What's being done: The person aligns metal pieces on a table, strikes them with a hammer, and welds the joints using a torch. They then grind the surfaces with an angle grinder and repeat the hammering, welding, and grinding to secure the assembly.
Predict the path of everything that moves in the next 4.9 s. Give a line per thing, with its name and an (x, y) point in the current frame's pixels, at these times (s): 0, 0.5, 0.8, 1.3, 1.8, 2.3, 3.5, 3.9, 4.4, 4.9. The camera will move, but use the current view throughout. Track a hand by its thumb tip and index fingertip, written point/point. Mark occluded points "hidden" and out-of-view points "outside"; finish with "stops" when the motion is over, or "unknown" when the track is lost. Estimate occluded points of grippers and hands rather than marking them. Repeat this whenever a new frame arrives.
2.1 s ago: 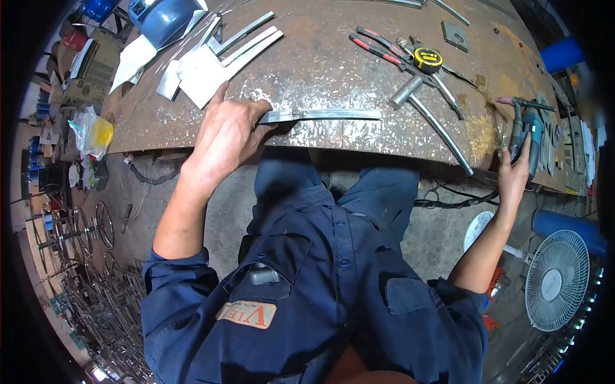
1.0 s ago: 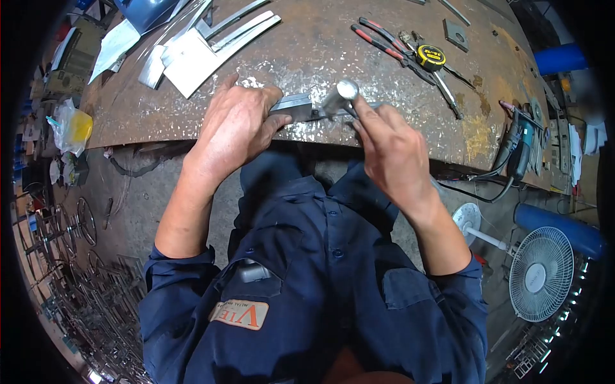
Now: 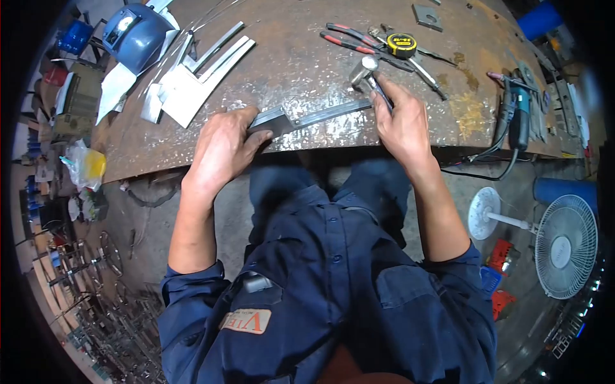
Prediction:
stacked L-shaped metal plate assembly: (285, 122) (275, 98) (264, 105) (263, 104) (266, 104) (265, 104) (264, 103) (283, 119) (284, 115) (251, 118)
steel hammer: (371, 81) (430, 97) (414, 91) (410, 91) (406, 92) (404, 92) (403, 92) (404, 94) (402, 92) (406, 97)
left hand: (265, 133)/(247, 125) (258, 115)/(253, 102) (259, 131)/(248, 117) (258, 133)/(252, 124) (257, 134)/(252, 121) (257, 134)/(253, 121) (258, 131)/(253, 117) (272, 142)/(264, 119) (271, 139)/(264, 118) (226, 118)/(245, 107)
right hand: (375, 97)/(376, 74) (426, 113)/(433, 89) (413, 102)/(412, 85) stops

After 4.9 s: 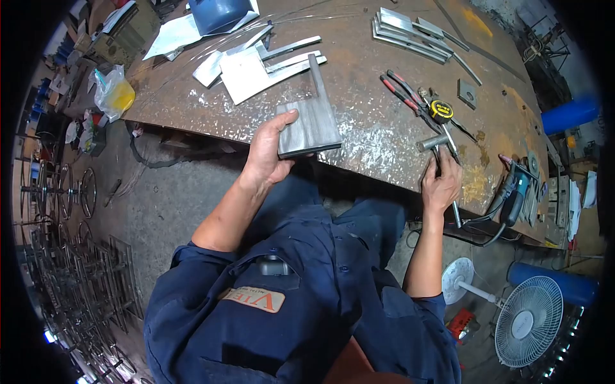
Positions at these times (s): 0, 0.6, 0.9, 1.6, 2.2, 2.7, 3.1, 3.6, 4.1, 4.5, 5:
stacked L-shaped metal plate assembly: (310, 123) (321, 124) (337, 124) (358, 114) (378, 134) stops
steel hammer: (436, 154) (436, 154) (436, 152) (443, 168) stops
welding torch with pink nozzle: (508, 182) (508, 182) (508, 182) (505, 186) (514, 188) (452, 176) (430, 177) (426, 178) (425, 179) (424, 182) (464, 176)
left hand: (292, 112)/(307, 111) (303, 111)/(319, 118) (317, 106)/(332, 115) (368, 122)/(357, 115) (394, 147)/(386, 132) (380, 138)/(380, 130) (375, 135)/(382, 124) (376, 134)/(384, 122) (377, 134)/(385, 122) (378, 137)/(387, 127) (373, 135)/(383, 121)
right hand: (434, 161)/(441, 148) (433, 161)/(442, 150) (431, 161)/(441, 150) (489, 196)/(507, 197) (499, 215)/(516, 205) (442, 219)/(473, 177) (425, 219)/(453, 181) (423, 220)/(447, 182) (420, 223)/(442, 185) (418, 224)/(441, 187) (449, 208)/(487, 184)

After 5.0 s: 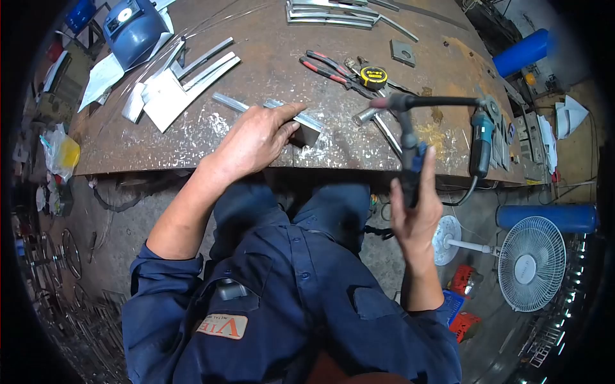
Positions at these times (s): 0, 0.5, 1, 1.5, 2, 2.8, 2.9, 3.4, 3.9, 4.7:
stacked L-shaped metal plate assembly: (300, 123) (314, 127) (336, 127) (339, 127) (340, 130) (346, 111) (349, 112) (304, 129) (282, 126) (286, 122)
steel hammer: (383, 131) (383, 131) (383, 131) (383, 131) (383, 131) (383, 131) (383, 131) (382, 124) (379, 111) (370, 102)
welding torch with pink nozzle: (408, 140) (456, 123) (458, 128) (458, 133) stops
left hand: (294, 124)/(302, 106) (291, 131)/(297, 106) (295, 140)/(309, 119) (291, 144)/(305, 119) (299, 130)/(316, 104) (294, 118)/(297, 98) (299, 118)/(303, 97) (288, 131)/(295, 114) (275, 130)/(287, 118) (277, 133)/(290, 118)
right hand: (400, 179)/(436, 144) (447, 139)/(466, 126) (454, 146)/(465, 136) (284, 182)/(325, 136) (291, 195)/(320, 147) (333, 111)/(330, 101) (337, 114)/(333, 107) (386, 135)/(395, 123) (366, 125)/(369, 107) (356, 116)/(354, 89)

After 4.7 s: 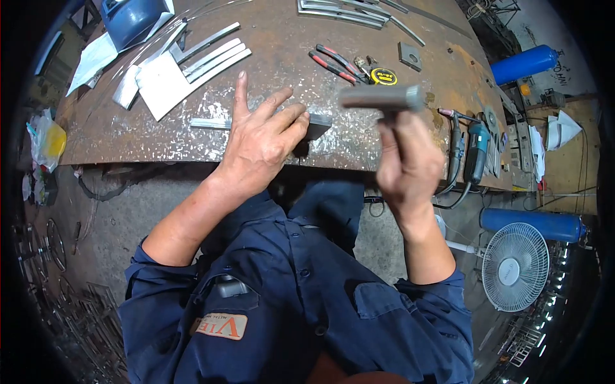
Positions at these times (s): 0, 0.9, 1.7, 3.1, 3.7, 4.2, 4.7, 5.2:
stacked L-shaped metal plate assembly: (309, 124) (270, 124) outside outside outside outside outside hidden
steel hammer: (387, 108) (369, 122) stops
teal angle grinder: (476, 149) (476, 149) (476, 149) (478, 146) (504, 214) (436, 164) (385, 94) (288, 108)
single L-shaped metal plate: (166, 87) (166, 87) (166, 87) (179, 93) (228, 134) (244, 155) (222, 132) (222, 132)
left hand: (291, 131)/(306, 117) (197, 141)/(184, 133) (187, 120)/(183, 128) (177, 97)/(167, 92) (226, 133)/(213, 124) (240, 173)/(238, 162) (220, 131)/(208, 128) (221, 131)/(203, 129)
right hand: (380, 124)/(384, 98) (290, 124)/(303, 115) outside/(355, 6) (480, 147)/(475, 150) (517, 221)/(504, 178) (468, 163)/(434, 135) (355, 117)/(402, 75) (290, 134)/(313, 90)

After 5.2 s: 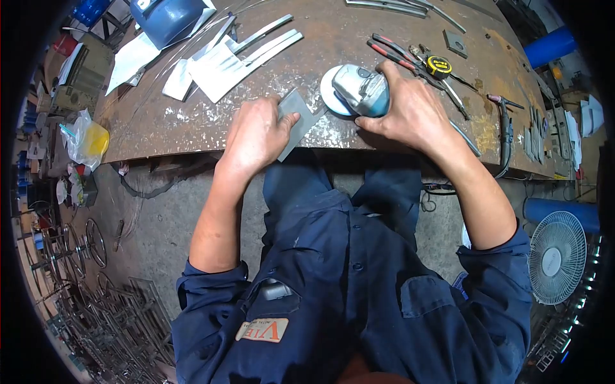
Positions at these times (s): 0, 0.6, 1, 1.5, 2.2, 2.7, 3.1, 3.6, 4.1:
teal angle grinder: (365, 93) (362, 86) (361, 84) (356, 91) (347, 99) (346, 99) (346, 100) (351, 95) (360, 85)
right hand: (367, 118)/(385, 76) (366, 114)/(383, 70) (367, 111)/(383, 67) (363, 118)/(378, 76) (359, 128)/(369, 82) (355, 128)/(370, 88) (355, 128)/(369, 89) (360, 122)/(372, 77) (367, 112)/(381, 71)

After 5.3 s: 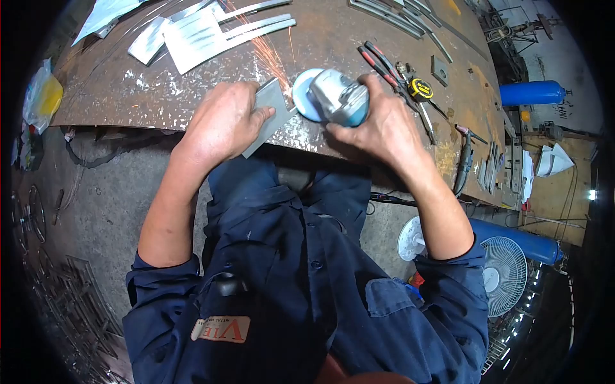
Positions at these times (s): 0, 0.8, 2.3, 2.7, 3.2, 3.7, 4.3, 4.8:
teal angle grinder: (339, 99) (371, 86) (328, 111) (336, 101) (377, 70) (364, 81) (353, 87) (327, 111)
single L-shaped metal plate: (272, 110) (237, 131) stops
left hand: (269, 110)/(250, 105) (232, 128)/(213, 120) (237, 131)/(218, 120) (236, 129)/(216, 123) (236, 131)/(216, 124) (235, 131)/(217, 124) (237, 130)/(218, 121) (242, 131)/(221, 118)
right hand: (339, 126)/(365, 88) (364, 112)/(393, 76) (332, 139)/(350, 90) (340, 130)/(358, 83) (371, 97)/(397, 61) (361, 108)/(384, 69) (353, 115)/(373, 71) (332, 144)/(348, 91)

